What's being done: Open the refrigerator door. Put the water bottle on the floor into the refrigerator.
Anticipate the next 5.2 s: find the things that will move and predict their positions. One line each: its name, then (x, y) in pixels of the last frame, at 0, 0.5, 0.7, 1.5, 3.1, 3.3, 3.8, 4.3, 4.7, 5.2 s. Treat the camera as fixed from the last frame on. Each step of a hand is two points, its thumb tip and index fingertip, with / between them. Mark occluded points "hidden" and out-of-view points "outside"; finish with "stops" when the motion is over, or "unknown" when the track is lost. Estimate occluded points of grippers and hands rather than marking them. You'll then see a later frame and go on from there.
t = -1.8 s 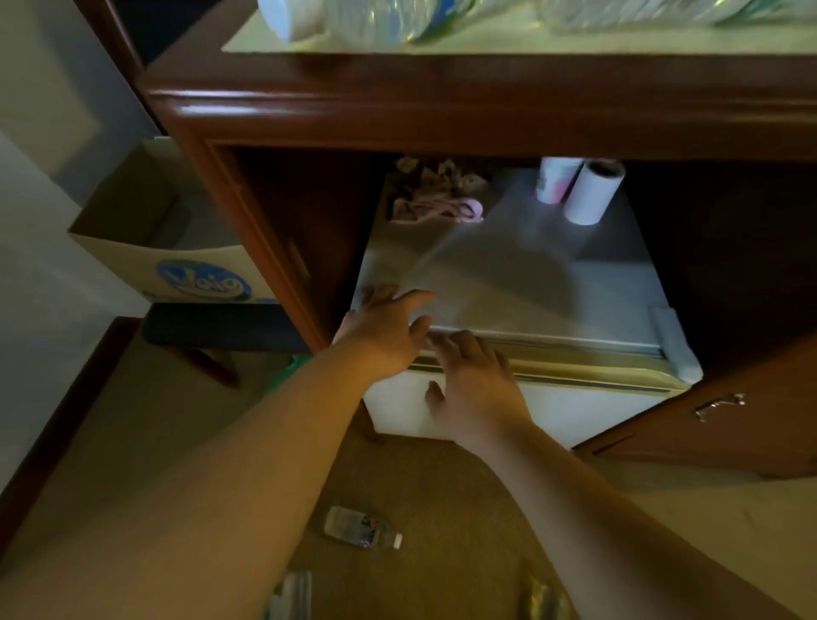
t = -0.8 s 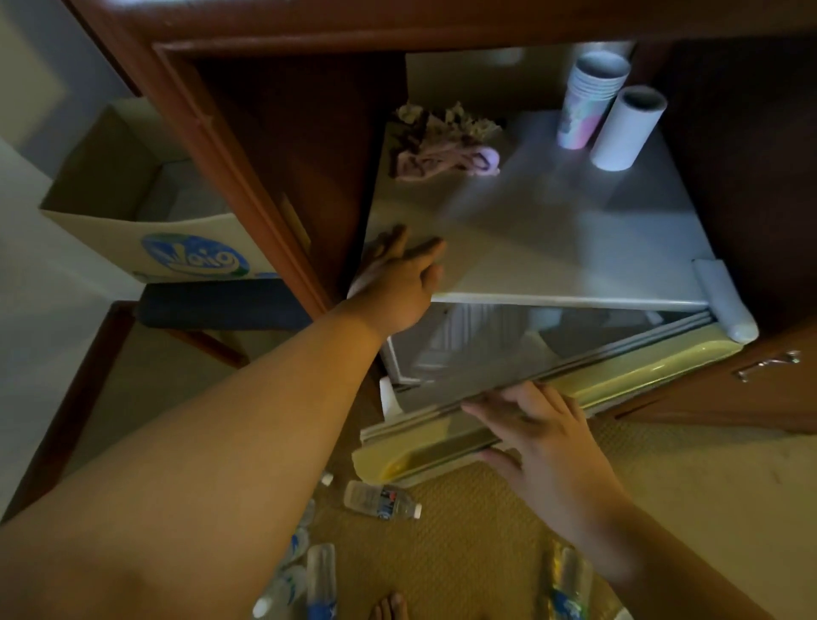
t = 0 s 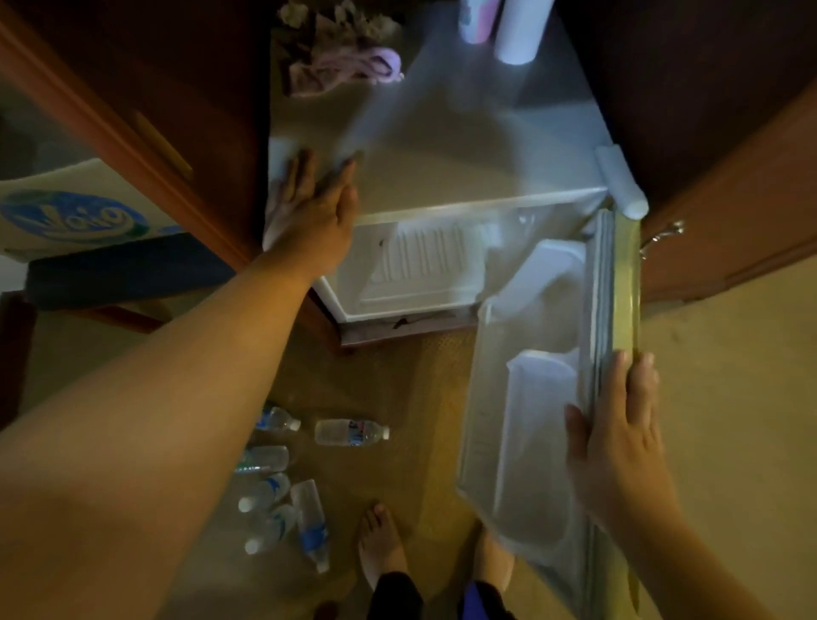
white mini fridge door: (555, 409) (600, 406) (611, 284) stops
water bottle with dark blue label: (350, 432) (350, 432) (350, 432) (350, 432) (326, 436) (343, 429) (361, 390) (437, 296) (461, 251) (465, 246)
water bottle with blue OK label: (310, 524) (310, 524) (310, 524) (310, 524) (297, 510) (292, 510) (292, 436) (359, 350) (389, 329) (395, 328)
left hand: (347, 191)/(351, 153) (351, 196)/(351, 156) (358, 207)/(342, 167) (284, 531)/(256, 511) (297, 533)/(280, 527) (285, 506)/(274, 505) (278, 433)/(269, 432) (360, 337)/(347, 326) (396, 313)/(382, 299) (400, 311)/(388, 299)
right hand: (579, 406)/(622, 361) (654, 423)/(683, 357) (594, 391)/(629, 320) (331, 450)/(302, 410) (345, 433)/(333, 417) (332, 417)/(325, 411) (362, 370)/(355, 361) (437, 276)/(437, 263) (464, 226)/(467, 217) (458, 230)/(477, 216)

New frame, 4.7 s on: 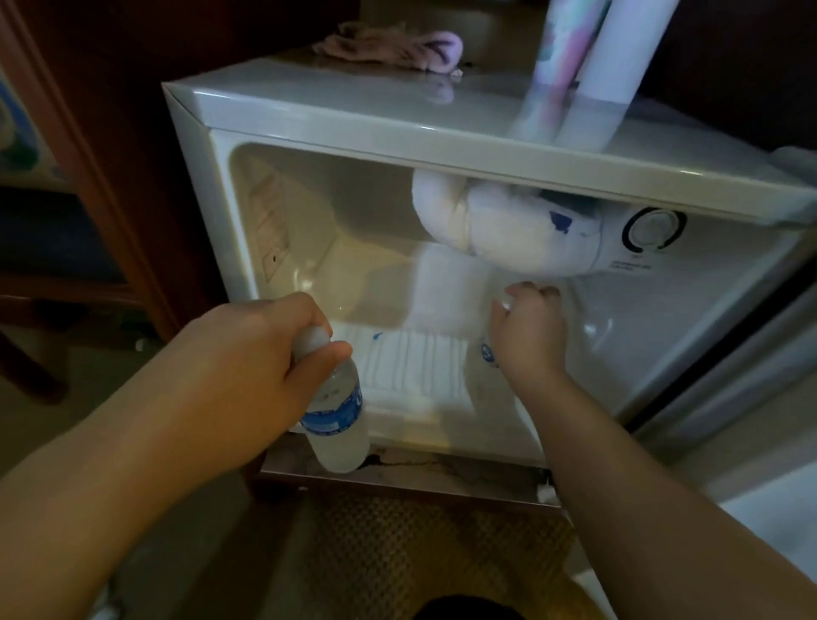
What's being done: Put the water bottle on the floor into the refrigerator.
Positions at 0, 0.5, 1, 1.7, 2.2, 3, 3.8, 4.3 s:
water bottle with dark blue label: (493, 345) (500, 340) (515, 328) (532, 315) (541, 320) (535, 325) stops
water bottle with blue OK label: (332, 409) (346, 408) (348, 407) (342, 433) (353, 444) (425, 368) (490, 318) (493, 304)
left hand: (351, 348)/(337, 331) (361, 347)/(349, 337) (359, 345)/(349, 335) (349, 373)/(344, 362) (368, 381)/(359, 369) (449, 310)/(424, 319) (502, 279)/(489, 274) (511, 313)/(499, 267)
right hand: (503, 307)/(509, 300) (493, 312)/(522, 306) (495, 334)/(533, 316) (514, 326)/(547, 314) (522, 331)/(553, 328) (501, 363)/(540, 355) (513, 410)/(555, 352) (518, 413)/(562, 363)

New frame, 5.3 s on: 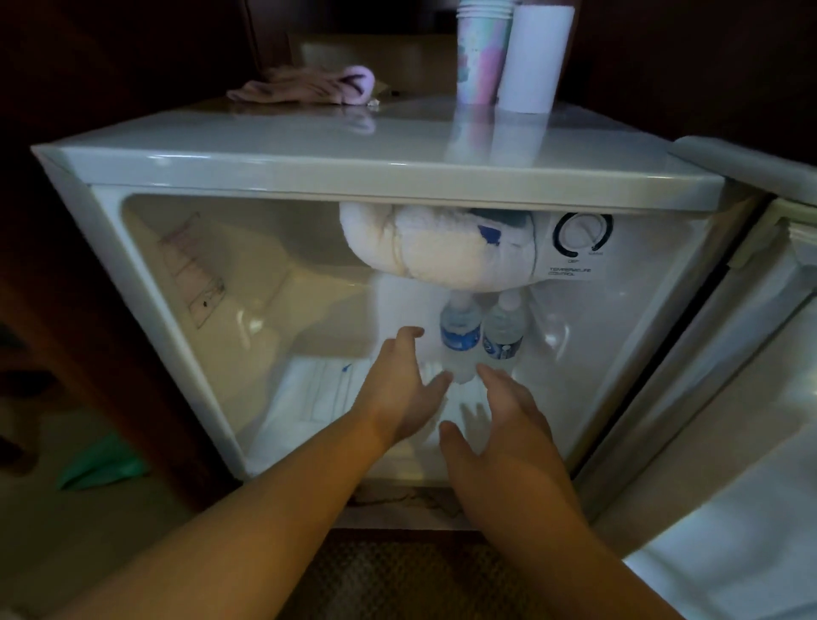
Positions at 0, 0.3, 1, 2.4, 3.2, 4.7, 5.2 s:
water bottle with blue OK label: (461, 335) (461, 335) (461, 335) (461, 335) (461, 335) (381, 440) (384, 409)
water bottle with blue Vaig label: hidden hidden outside (149, 578) (332, 362) (379, 334) (379, 334)
water bottle with blue-green label: hidden hidden outside outside (151, 519) (150, 537) (179, 536)
left hand: (451, 371)/(422, 326) (258, 497)/(261, 435) outside outside (170, 481)/(177, 461) (183, 474)/(185, 459) (205, 476)/(205, 464)
right hand: (444, 412)/(483, 353) (279, 441)/(312, 370) outside (142, 533)/(142, 496) (328, 318)/(334, 299) (383, 451)/(346, 416) (387, 415)/(372, 391)

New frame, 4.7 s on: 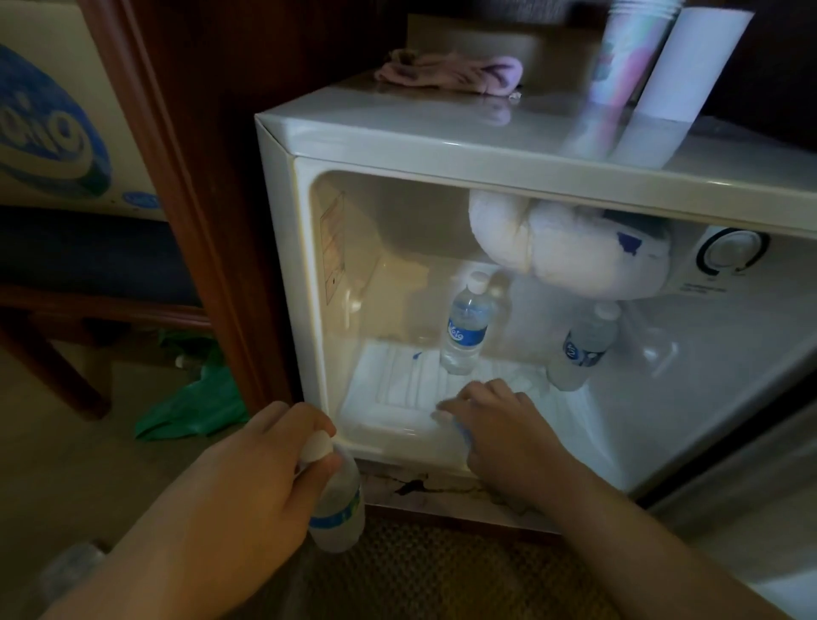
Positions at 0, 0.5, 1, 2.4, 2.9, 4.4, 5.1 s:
water bottle with blue OK label: (463, 432) (468, 401) (542, 337) (559, 332) stops
water bottle with blue Vaig label: (466, 327) (466, 327) (466, 327) (469, 324) (500, 329) (516, 324) (516, 324)
water bottle with blue-green label: (332, 501) (353, 504) (382, 489) (381, 469) (389, 453) (462, 329) (457, 316)
left hand: (342, 444)/(341, 430) (362, 449)/(363, 438) (387, 449)/(392, 427) (394, 419)/(400, 401) (402, 409)/(410, 390) (479, 325)/(475, 273) (476, 327)/(448, 255)
right hand: (475, 444)/(438, 404) (477, 409)/(463, 383) (543, 306)/(552, 299) (440, 344)/(480, 332) (477, 347)/(503, 346) (516, 396)/(530, 386) (512, 404)/(534, 382)

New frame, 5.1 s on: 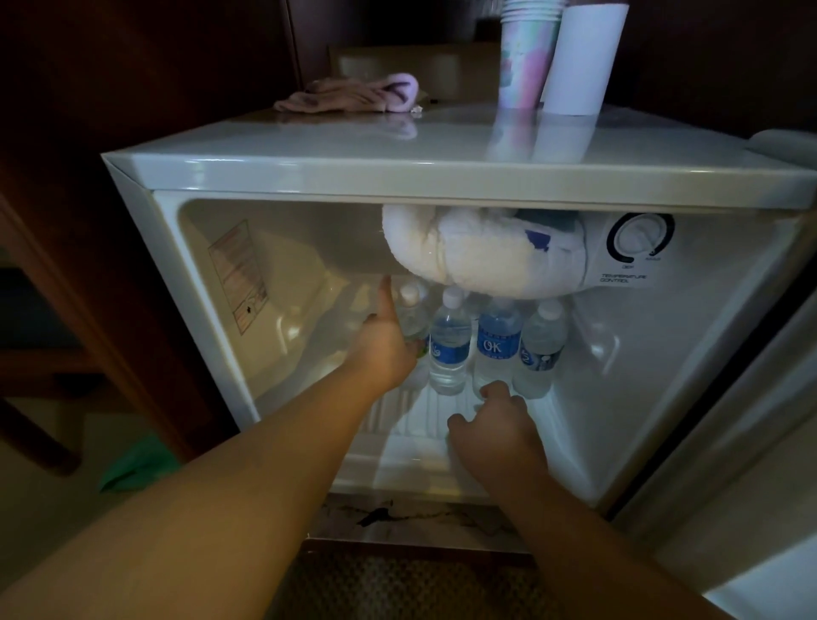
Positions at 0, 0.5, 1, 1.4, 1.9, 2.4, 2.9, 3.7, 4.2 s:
water bottle with blue-green label: hidden hidden outside outside outside outside (330, 429) (365, 361) (363, 343)
water bottle with blue-green label: hidden hidden outside outside outside outside (232, 490) (307, 403) (293, 416)
left hand: (424, 341)/(385, 272) (300, 503)/(287, 419) outside outside outside outside (259, 522)/(250, 435) (341, 422)/(296, 379) (324, 433)/(276, 386)
right hand: (460, 418)/(484, 392) (366, 415)/(374, 385) outside outside outside outside (320, 376)/(345, 378) (354, 328)/(368, 316) (345, 302)/(358, 291)

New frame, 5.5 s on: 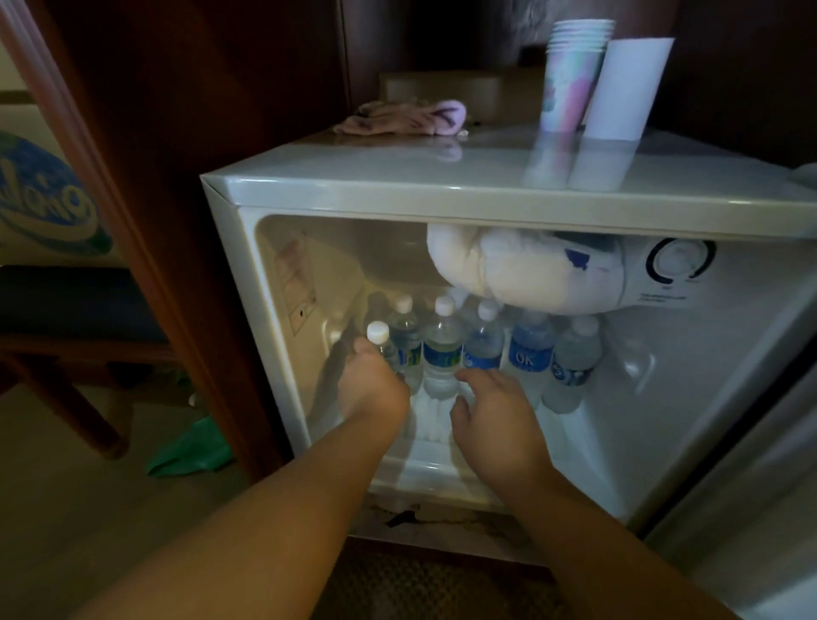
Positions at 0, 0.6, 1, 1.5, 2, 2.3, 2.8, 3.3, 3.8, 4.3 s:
water bottle with blue-green label: (380, 360) (371, 341) (375, 336) (373, 331) (372, 336) stops
left hand: (397, 374)/(369, 351) (386, 360)/(355, 331) (388, 347)/(354, 333) (392, 341)/(356, 333) (398, 362)/(357, 350) (422, 379)/(395, 379) (424, 359)/(406, 380) (418, 371)/(401, 382) (414, 528)/(393, 473) outside
right hand: (463, 401)/(459, 374) (459, 404)/(470, 379) (458, 396)/(470, 372) (461, 393)/(473, 369) (456, 391)/(468, 364) (461, 404)/(474, 379) (473, 414)/(486, 389) (469, 429)/(483, 402) (488, 519)/(519, 463) outside

